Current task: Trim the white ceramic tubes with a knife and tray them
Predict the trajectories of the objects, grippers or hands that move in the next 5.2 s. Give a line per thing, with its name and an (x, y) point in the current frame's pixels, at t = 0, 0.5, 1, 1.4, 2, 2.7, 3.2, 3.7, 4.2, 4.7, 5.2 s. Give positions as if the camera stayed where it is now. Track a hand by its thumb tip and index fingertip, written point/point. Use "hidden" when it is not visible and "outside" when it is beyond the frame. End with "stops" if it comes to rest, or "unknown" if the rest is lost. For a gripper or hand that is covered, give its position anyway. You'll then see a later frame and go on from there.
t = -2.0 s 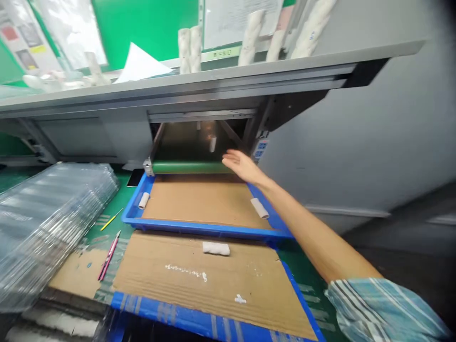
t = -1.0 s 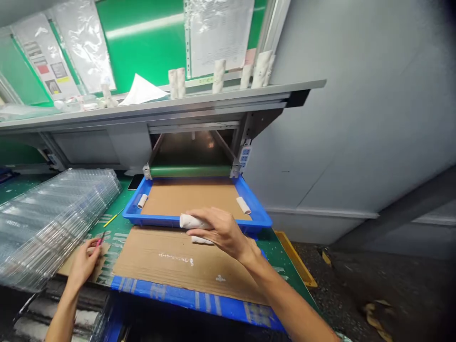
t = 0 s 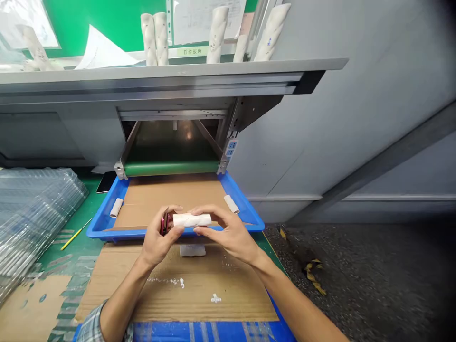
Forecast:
pink utility knife: (165, 223) (161, 233) (162, 234) (164, 240) (170, 253) (171, 254) (168, 245) (129, 246) (129, 250) (129, 248) (131, 245)
white ceramic tube: (192, 220) (186, 230) (190, 231) (192, 232) (197, 242) (199, 241) (194, 236) (198, 231) stops
left hand: (185, 225)/(183, 215) (183, 235)/(183, 222) (185, 236)/(184, 223) (188, 242)/(188, 227) (194, 251)/(196, 232) (195, 251)/(198, 232) (190, 247)/(189, 227) (190, 237)/(182, 229) (193, 242)/(184, 226) stops
right hand: (195, 232)/(193, 216) (194, 240)/(193, 217) (199, 241)/(198, 222) (209, 235)/(200, 217) (216, 239)/(204, 228) (218, 239)/(206, 228) (207, 239)/(201, 220) (209, 235)/(205, 217) (206, 242)/(201, 220) stops

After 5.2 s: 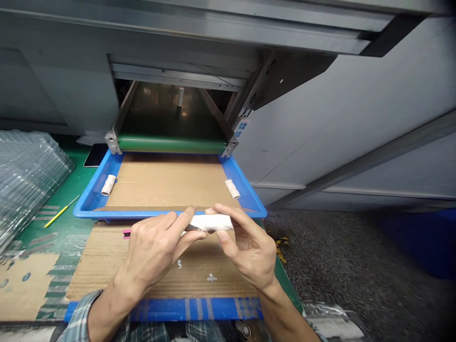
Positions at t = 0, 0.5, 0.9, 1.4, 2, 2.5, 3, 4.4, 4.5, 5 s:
pink utility knife: (128, 233) (160, 239) (118, 229) (141, 221) (195, 190) (102, 213) (104, 212) (123, 226) (187, 209) (183, 184)
white ceramic tube: (211, 222) (197, 218) (170, 202) (199, 198) (219, 187) (211, 196) (206, 190) (215, 193) (213, 192) (217, 186)
left hand: (200, 230)/(191, 210) (179, 218)/(189, 209) (146, 213)/(161, 192) (172, 205)/(182, 190) (193, 186)/(182, 197) (218, 204)/(180, 207) (210, 197)/(183, 205) (217, 208)/(195, 219) (216, 207)/(194, 212) (185, 187)/(198, 159)
right hand: (215, 230)/(215, 208) (207, 228)/(206, 206) (185, 211)/(179, 175) (214, 210)/(209, 181) (213, 198)/(212, 176) (208, 197)/(207, 183) (212, 200)/(204, 181) (218, 194)/(232, 192) (216, 195)/(232, 188) (207, 192)/(224, 172)

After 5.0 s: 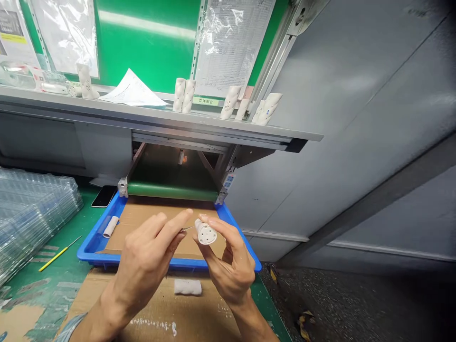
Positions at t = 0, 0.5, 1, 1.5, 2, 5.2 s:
pink utility knife: (182, 230) (130, 246) (126, 246) (124, 248) (115, 278) hidden
white ceramic tube: (187, 287) (187, 287) (187, 287) (187, 287) (187, 287) (200, 292)
left hand: (183, 232)/(192, 213) (190, 238)/(202, 219) (188, 238)/(201, 220) (187, 236)/(197, 220) (185, 243)/(189, 224) (193, 298)/(199, 285)
right hand: (199, 237)/(209, 223) (200, 238)/(211, 227) (199, 238)/(209, 226) (200, 237)/(210, 226) (201, 234)/(201, 234) outside

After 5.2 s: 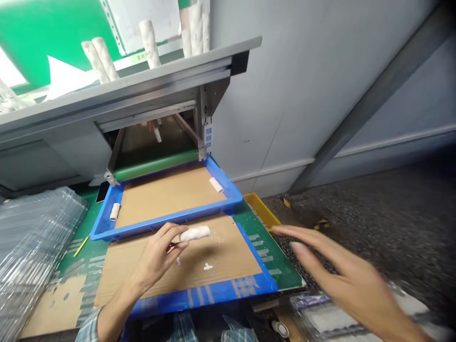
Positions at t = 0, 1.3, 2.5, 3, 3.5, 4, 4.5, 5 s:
pink utility knife: hidden (134, 194) (91, 217) (91, 221) (91, 221) (91, 222) (88, 227) (108, 216)
white ceramic tube: (194, 234) (159, 195) (161, 194) (161, 195) (160, 196) (160, 196) (157, 193) (152, 190)
left hand: (182, 238)/(187, 229) (128, 195)/(135, 206) (137, 200)/(146, 182) (139, 201)/(148, 185) (138, 201)/(149, 185) (138, 201)/(149, 188) (140, 201)/(144, 184) (129, 200)/(139, 185)
right hand: (297, 244)/(280, 231) (162, 201)/(154, 186) (167, 198)/(152, 186) (168, 196)/(152, 187) (169, 196)/(152, 187) (169, 196)/(151, 188) (170, 193)/(148, 185) (168, 191)/(144, 184)

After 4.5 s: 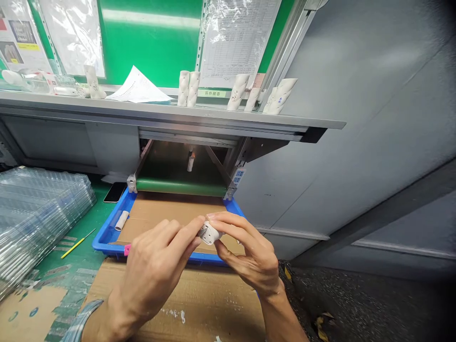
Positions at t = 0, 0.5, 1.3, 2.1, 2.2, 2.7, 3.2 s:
pink utility knife: (128, 250) (149, 241) (173, 231) (135, 246) (135, 245) (142, 247) (194, 256)
white ceramic tube: (209, 233) (205, 228) (223, 224) (207, 237) (207, 237) (210, 233) (211, 231)
left hand: (197, 240)/(202, 220) (186, 234)/(194, 217) (196, 227)/(191, 216) (214, 248)/(186, 241) (214, 248)/(186, 242) (209, 242)/(185, 254) (214, 245)/(205, 227)
right hand: (216, 236)/(209, 223) (215, 232)/(208, 222) (219, 232)/(223, 211) (206, 239)/(202, 223) (207, 239)/(203, 222) (207, 234)/(206, 218) (223, 225)/(220, 219)

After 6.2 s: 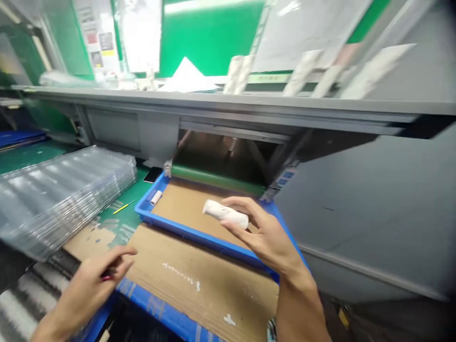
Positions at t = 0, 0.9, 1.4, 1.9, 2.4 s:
white ceramic tube: (226, 215) (246, 202) (243, 202) stops
right hand: (224, 220)/(222, 205) (257, 207)/(252, 193) (257, 209)/(251, 192) stops

